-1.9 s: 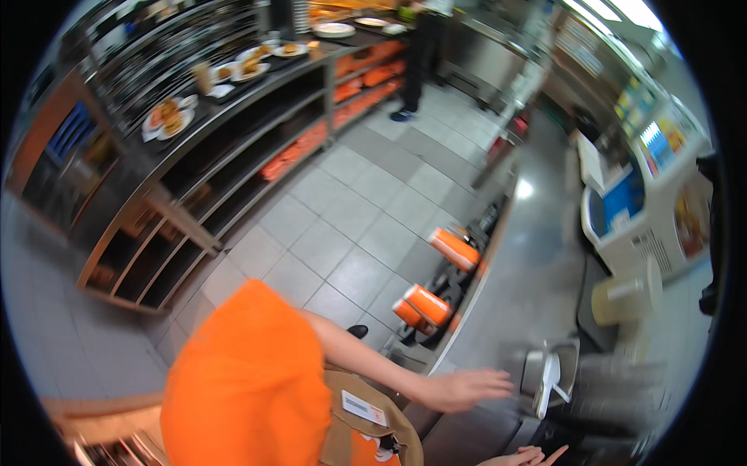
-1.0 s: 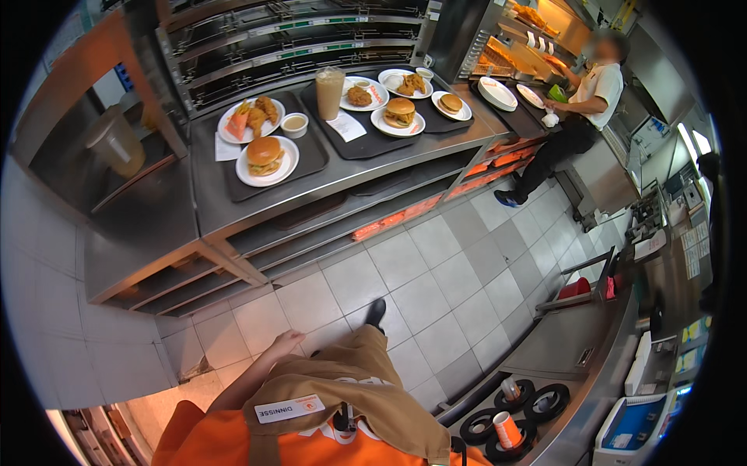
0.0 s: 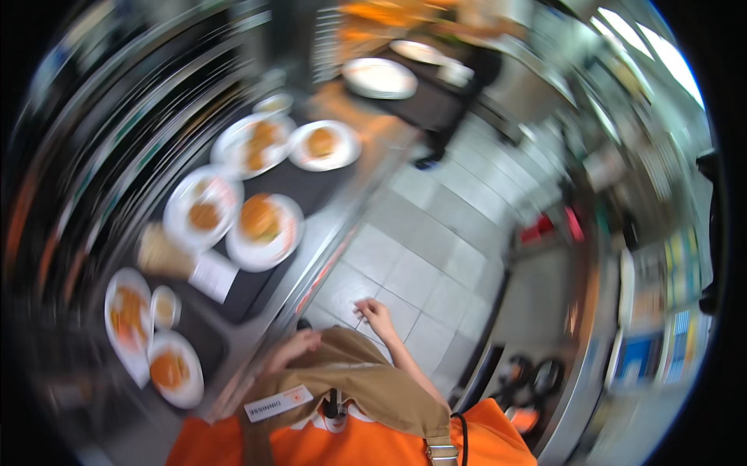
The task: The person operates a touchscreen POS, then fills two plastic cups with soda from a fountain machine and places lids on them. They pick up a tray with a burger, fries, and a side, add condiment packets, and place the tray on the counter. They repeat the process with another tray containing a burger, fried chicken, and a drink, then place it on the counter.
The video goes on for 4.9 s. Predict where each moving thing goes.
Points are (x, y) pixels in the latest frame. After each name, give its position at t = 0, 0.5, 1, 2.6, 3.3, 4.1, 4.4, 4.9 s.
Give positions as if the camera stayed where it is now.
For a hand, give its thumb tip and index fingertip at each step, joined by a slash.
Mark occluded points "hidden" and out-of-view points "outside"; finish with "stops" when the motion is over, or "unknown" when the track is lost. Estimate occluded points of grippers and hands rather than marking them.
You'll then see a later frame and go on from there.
clear cup of dark soda with ice: hidden outside outside (382, 333) (211, 245) stops
dark tray with burger, chicken, fries and gravy: (158, 338) (158, 338) (158, 338) (158, 338) (158, 338) (157, 340) (168, 333) (210, 366)
left hand: (318, 340)/(319, 341) (371, 333)/(368, 329) (459, 418)/(459, 413) (289, 425)/(285, 422) (257, 402)/(255, 397) (183, 403)/(172, 400) (191, 400)/(178, 397) (233, 430)/(227, 427)
right hand: (366, 308)/(359, 305) outside outside (370, 333)/(392, 292) (219, 264)/(227, 222) (242, 320)/(238, 304) (240, 323)/(233, 310) (289, 345)/(284, 339)

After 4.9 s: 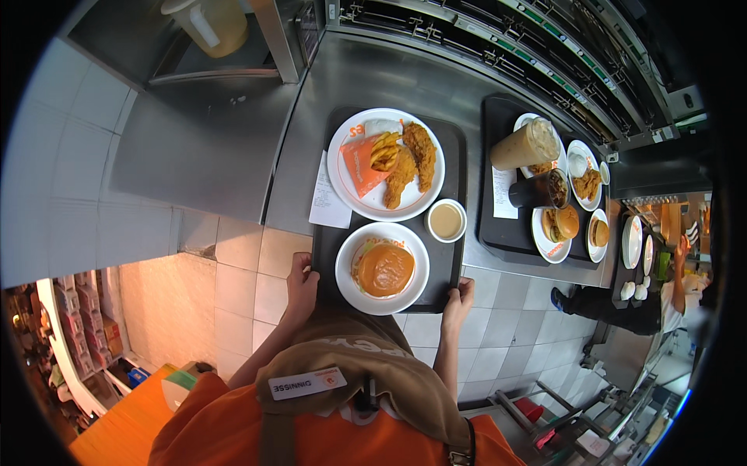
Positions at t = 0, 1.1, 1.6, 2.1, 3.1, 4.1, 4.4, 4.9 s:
dark tray with burger, chicken, fries and gravy: (390, 212) (128, 333) (69, 329) (66, 306) (70, 236) stops
teal sauce packet: hidden hidden hidden hidden hidden (88, 263) (74, 257) (58, 223)
left hand: (320, 265)/(317, 255) (137, 379)/(142, 374) (82, 362)/(85, 359) (74, 331)/(77, 330) (69, 257)/(73, 256) (90, 260)/(89, 262) (77, 262)/(78, 263) (87, 286)/(87, 288)
right hand: (452, 286)/(455, 278) (163, 313)/(171, 314) (69, 299)/(72, 302) (68, 278)/(70, 280) (74, 215)/(76, 216) (62, 235)/(58, 232) (72, 257)/(73, 257) (60, 225)/(58, 222)

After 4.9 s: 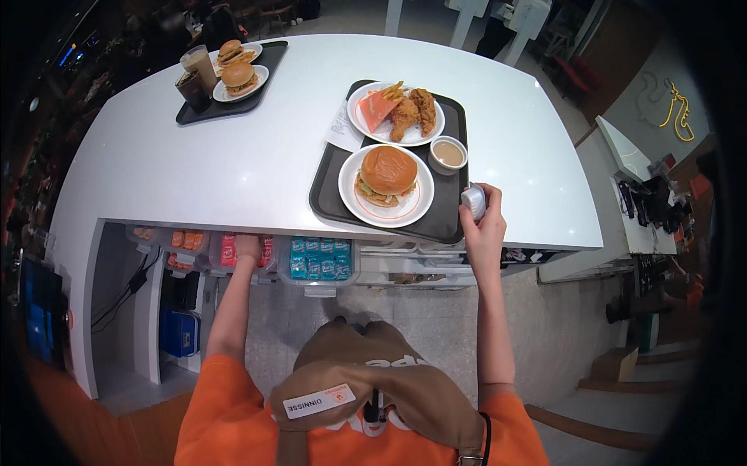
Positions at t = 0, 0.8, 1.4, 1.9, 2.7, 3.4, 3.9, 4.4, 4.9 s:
dark tray with burger, chicken, fries and gravy: (392, 155) (392, 155) (392, 155) (392, 155) (392, 155) (392, 155) (400, 158) (403, 155) (418, 141)
teal sauce packet: (473, 200) (446, 191) (446, 191) (446, 191) (446, 191) (446, 191) (447, 193) (451, 180) (481, 152)
red sauce packet: hidden (413, 251) (446, 214) (446, 214) (446, 214) (446, 214) (447, 220) (449, 207) (481, 173)
left hand: (261, 235)/(255, 230) (393, 280)/(401, 240) (319, 133)/(317, 126) (326, 127)/(327, 126) (323, 134)/(327, 126) (327, 135)/(329, 126) (325, 191)/(320, 178) (349, 180)/(342, 167) (393, 149)/(375, 133)
right hand: (459, 211)/(471, 191) (414, 267)/(424, 236) (481, 227)/(487, 220) (500, 216)/(496, 215) (501, 217)/(496, 216) (499, 215)/(496, 214) (464, 225)/(470, 213) (471, 204)/(476, 191) (506, 164)/(509, 156)

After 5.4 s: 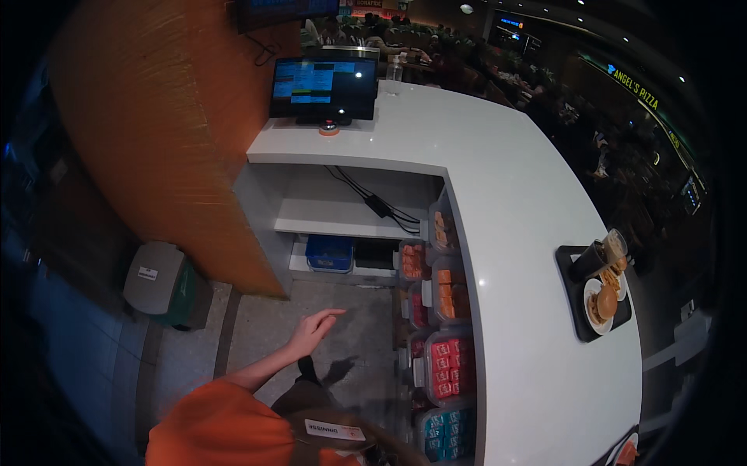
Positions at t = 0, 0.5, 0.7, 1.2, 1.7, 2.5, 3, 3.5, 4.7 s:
left hand: (337, 326)/(342, 319) (208, 341)/(208, 345) (226, 359)/(228, 364) (222, 329)/(225, 333) (233, 333)/(236, 339) (224, 412)/(233, 415) (148, 431)/(159, 433) (119, 440)/(126, 437) unknown

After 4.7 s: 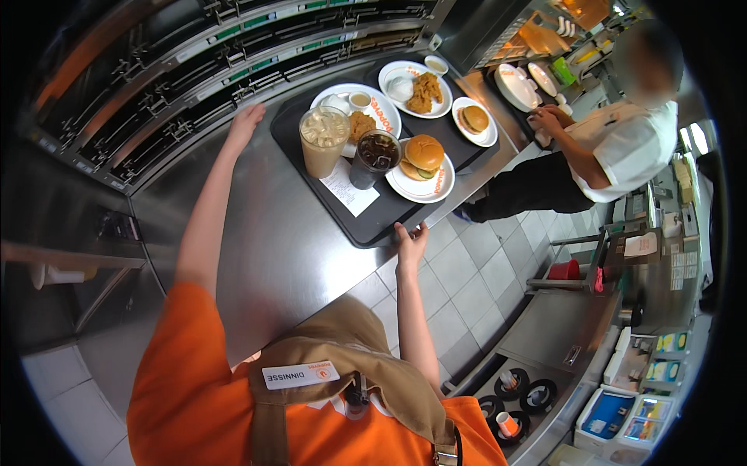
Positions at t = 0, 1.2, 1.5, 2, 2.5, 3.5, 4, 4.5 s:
clear cup of dark soda with ice: (375, 158) (392, 224) (394, 239) (363, 266) (232, 440) outside outside outside
dark tray with burger, chicken, rice and iced coffee: (360, 163) (360, 218) (361, 236) (324, 279) (241, 438) outside outside outside
left hand: (258, 106)/(264, 106) (261, 228)/(250, 211) (267, 273)/(251, 259) (257, 333)/(236, 326) (239, 461)/(226, 458) outside outside outside
right hand: (398, 226)/(418, 220) (426, 241)/(440, 222) (426, 234)/(435, 217) (403, 225)/(404, 204) (286, 340)/(271, 322) outside outside (142, 452)/(136, 446)

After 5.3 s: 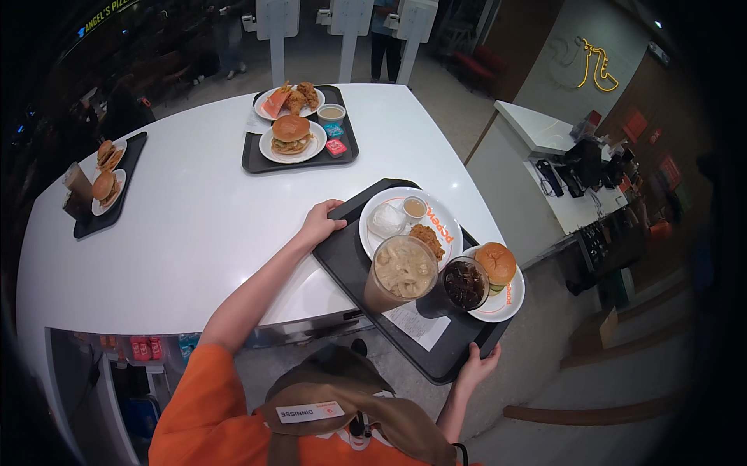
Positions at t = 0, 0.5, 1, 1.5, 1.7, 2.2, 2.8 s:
clear cup of dark soda with ice: (455, 288) (475, 269) (496, 251) (515, 236) (513, 230) (491, 195) (479, 162)
dark tray with burger, chicken, rice and iced coffee: (414, 277) (426, 257) (460, 238) (487, 228) (484, 222) (472, 194) (469, 169)
left hand: (342, 222)/(343, 206) (268, 180)/(258, 174) (259, 189)/(248, 186) (263, 186)/(252, 185) (263, 185)/(252, 184) (261, 185)/(250, 184) (257, 181)/(249, 173)
right hand: (472, 344)/(491, 336) (485, 316)/(500, 308) (506, 300)/(519, 299) (529, 283)/(532, 284) (525, 280)/(527, 282) (504, 249)/(503, 246) (487, 214)/(485, 214)

